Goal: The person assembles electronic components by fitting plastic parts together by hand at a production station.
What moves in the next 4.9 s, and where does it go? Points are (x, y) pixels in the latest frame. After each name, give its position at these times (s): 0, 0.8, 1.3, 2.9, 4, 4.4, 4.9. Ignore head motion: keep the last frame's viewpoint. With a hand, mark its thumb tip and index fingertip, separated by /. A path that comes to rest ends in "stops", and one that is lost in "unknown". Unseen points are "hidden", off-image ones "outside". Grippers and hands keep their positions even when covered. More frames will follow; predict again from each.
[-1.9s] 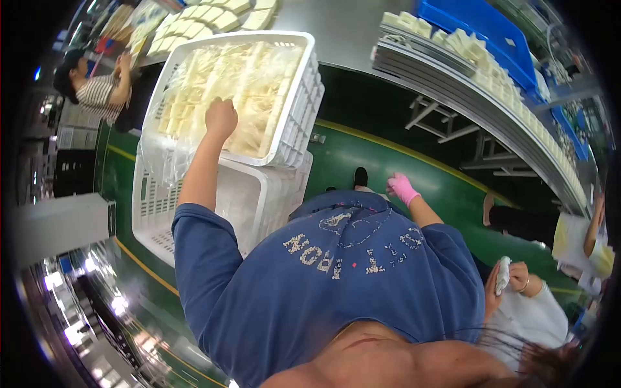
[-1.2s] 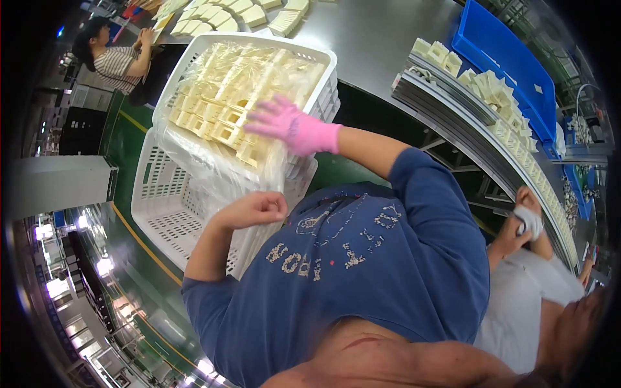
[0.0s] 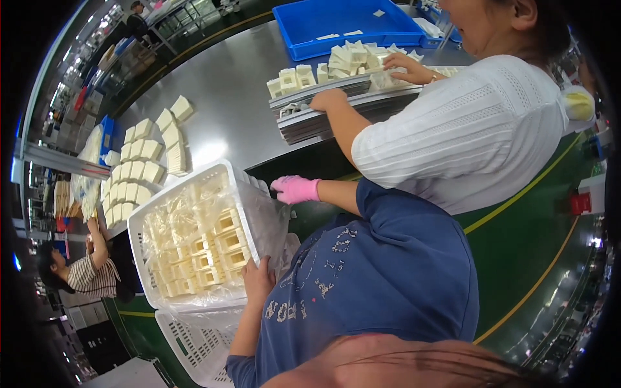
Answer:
clear plastic crate liner: (209, 238) (206, 256) (214, 248) (194, 249) (187, 253) (190, 249) (202, 261)
left hand: (271, 273)/(269, 256) (278, 285)/(267, 267) (242, 280)/(230, 272) (155, 250)/(148, 253) (153, 296)/(145, 291) (146, 306)/(139, 300) (155, 308)/(160, 309)
right hand: (279, 196)/(275, 190) (205, 194)/(191, 184) (207, 149)/(201, 141) (148, 231)/(136, 233) (124, 217)/(122, 217) (135, 213)/(132, 211) (133, 215)/(133, 212)

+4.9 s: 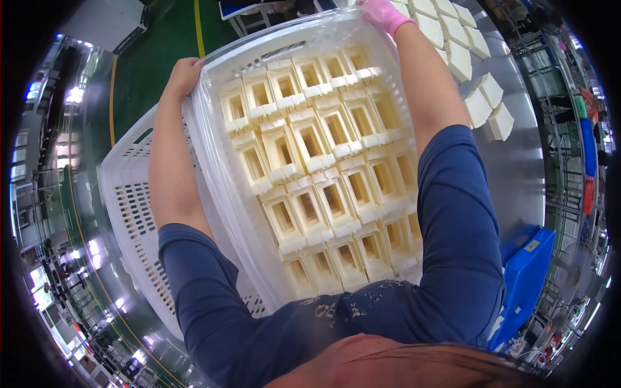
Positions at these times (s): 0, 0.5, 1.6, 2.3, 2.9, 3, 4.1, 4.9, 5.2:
clear plastic crate liner: (306, 160) (321, 164) (321, 162) (322, 163) (334, 185) stops
left hand: (206, 57)/(205, 63) (221, 59)/(217, 62) (230, 57)/(229, 58) (227, 66)/(225, 66) (219, 59)/(208, 33) (227, 69)/(216, 40) (414, 244)/(440, 212) (458, 338)/(473, 339) (454, 349)/(469, 348)
right hand: (367, 8)/(370, 7) (386, 34)/(380, 36) (370, 9)/(368, 12) (398, 20)/(390, 24) (455, 98)/(460, 88) (460, 114)/(467, 102) (463, 282)/(472, 263) (412, 342)/(412, 339) (408, 363)/(408, 362)

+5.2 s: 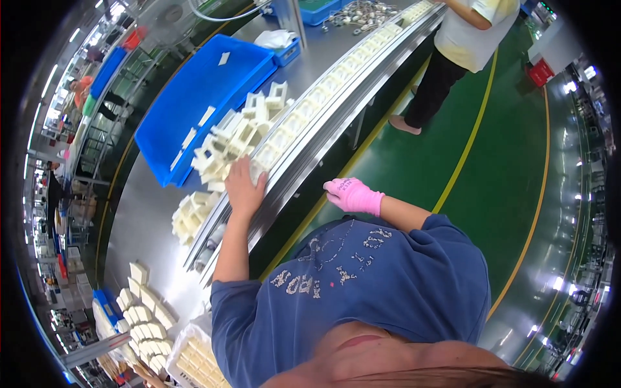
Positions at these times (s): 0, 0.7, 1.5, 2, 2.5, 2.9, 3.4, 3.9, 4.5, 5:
small motor with wire and connector: hidden hidden hidden (356, 24) (352, 5) outside (318, 59) (330, 49) (356, 54) (352, 42)
left hand: (261, 174)/(244, 154) (289, 135)/(270, 112) (335, 103)/(316, 87) (335, 106)/(316, 89) (335, 105)/(315, 85) (333, 29)/(320, 8) (315, 44)/(326, 47) (323, 45)/(330, 55) (357, 52)/(352, 56) (368, 66)/(353, 57)
right hand: (330, 196)/(332, 192) (355, 96)/(352, 93) (354, 24)/(351, 22) (356, 27)/(353, 25) (351, 8)/(355, 10) outside/(320, 7) (336, 22)/(328, 13) (339, 48)/(331, 43) (364, 55)/(358, 51) (357, 43)/(353, 39)

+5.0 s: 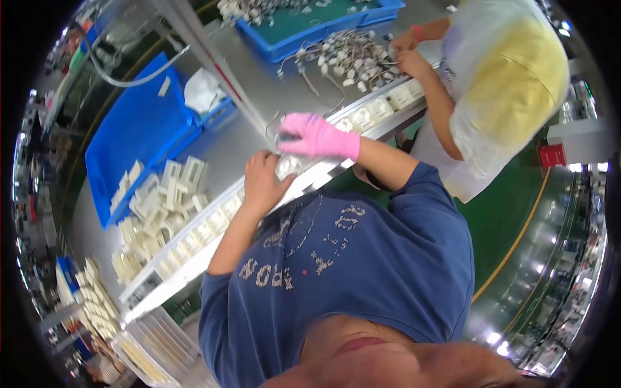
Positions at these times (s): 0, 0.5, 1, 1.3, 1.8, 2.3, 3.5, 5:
small motor with wire and connector: (281, 138) (278, 123) (270, 107) (265, 97) (277, 113) hidden (282, 93) (282, 93)
cream plastic housing: (288, 168) (279, 162) (260, 129) (242, 119) (247, 140) (257, 138) hidden hidden
cream plastic housing: (266, 185) (266, 185) (266, 185) (266, 185) (266, 185) (266, 185) (273, 182) (275, 140)
left hand: (292, 177)/(279, 157) (282, 179)/(268, 152) (225, 123)/(232, 105) (247, 114)/(240, 102) (255, 139)/(255, 129) (265, 135)/(250, 124) (281, 187)/(267, 159) (252, 128)/(290, 123)
right hand: (283, 148)/(284, 134) (279, 133)/(279, 119) (275, 145)/(271, 140) (260, 137)/(262, 116) (280, 121)/(277, 111) (256, 128)/(248, 115) (268, 163)/(278, 150) (287, 132)/(273, 119)

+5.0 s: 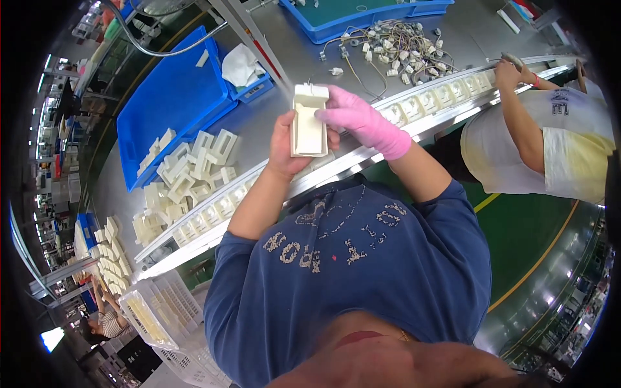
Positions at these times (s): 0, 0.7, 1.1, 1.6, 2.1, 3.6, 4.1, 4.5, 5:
small motor with wire and connector: (325, 74) (325, 74) (325, 74) (325, 74) (325, 74) (290, 125) (312, 122) (330, 133) (329, 137)
cream plastic housing: (310, 121) (320, 112) (323, 124) (337, 133) (348, 139) hidden hidden hidden hidden
left hand: (286, 108)/(327, 106) (330, 113)/(320, 99) (319, 123)/(330, 116) (335, 156)/(330, 130) (233, 150)/(215, 131) (285, 103)/(308, 101) (306, 111)/(309, 126) (329, 139)/(323, 138) (324, 141)/(321, 135)
right hand: (322, 115)/(310, 101) (322, 101)/(317, 88) (326, 121)/(312, 81) (335, 133)/(341, 119) (361, 101)/(356, 95) (300, 121)/(291, 104) (318, 132)/(316, 118) (338, 145)/(340, 134) (337, 147)/(337, 139)

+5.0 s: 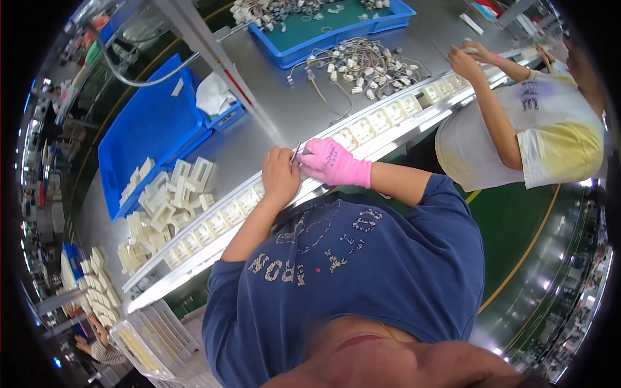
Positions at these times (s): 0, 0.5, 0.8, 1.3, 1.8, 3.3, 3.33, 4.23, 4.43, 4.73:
small motor with wire and connector: hidden hidden hidden hidden hidden (313, 80) (313, 80) (265, 145) (273, 146) (277, 165)
left hand: (296, 164)/(292, 158) (293, 165)/(290, 158) (293, 163)/(289, 156) (295, 161)/(291, 158) (300, 161)/(297, 158) (290, 165)/(284, 150) (284, 162)/(278, 144) (253, 136)/(269, 130) (256, 142)/(263, 148) (276, 171)/(270, 172)
right hand: (307, 168)/(307, 161) (304, 171)/(305, 164) (299, 155)/(292, 147) (314, 159)/(305, 153) (306, 164)/(305, 156) (325, 95)/(325, 92) (323, 90)/(322, 87) (266, 156)/(261, 139) (269, 158)/(265, 142) (287, 174)/(286, 164)

